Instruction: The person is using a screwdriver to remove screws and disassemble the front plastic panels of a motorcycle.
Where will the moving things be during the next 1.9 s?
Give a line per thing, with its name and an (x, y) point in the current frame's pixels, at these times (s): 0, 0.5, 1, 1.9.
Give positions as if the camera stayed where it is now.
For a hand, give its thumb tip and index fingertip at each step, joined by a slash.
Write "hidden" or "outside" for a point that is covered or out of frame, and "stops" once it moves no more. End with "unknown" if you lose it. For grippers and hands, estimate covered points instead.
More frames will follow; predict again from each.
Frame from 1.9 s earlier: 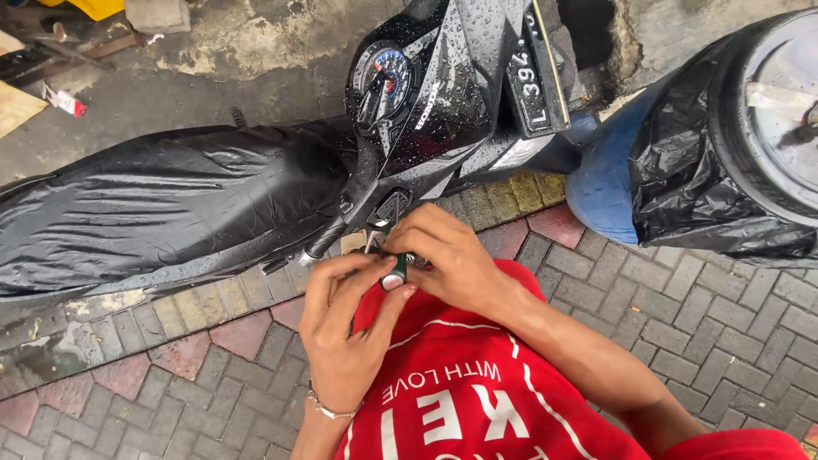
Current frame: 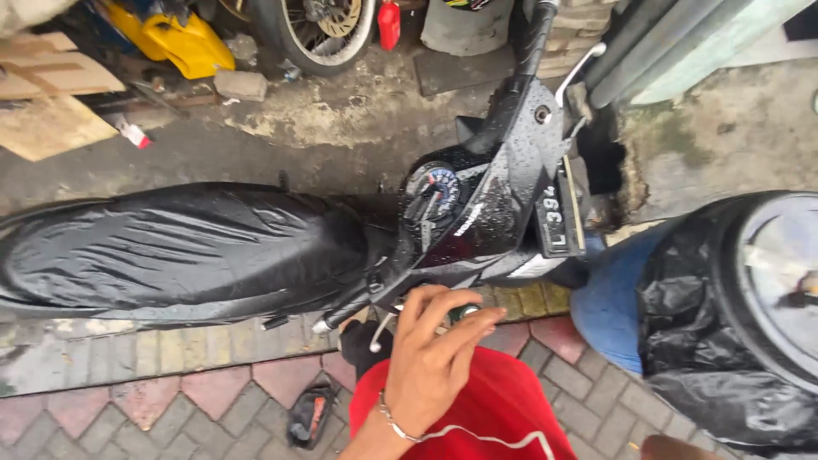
small green and white screwdriver: (463, 313) (476, 305) (485, 296) (461, 307)
left hand: (485, 319)/(500, 311) (496, 314)/(515, 308) (495, 308)/(518, 297) (458, 317)/(476, 318)
right hand: (649, 50)/(616, 10) (605, 110)/(585, 70) (651, 101)/(622, 60) (473, 381)/(451, 304)

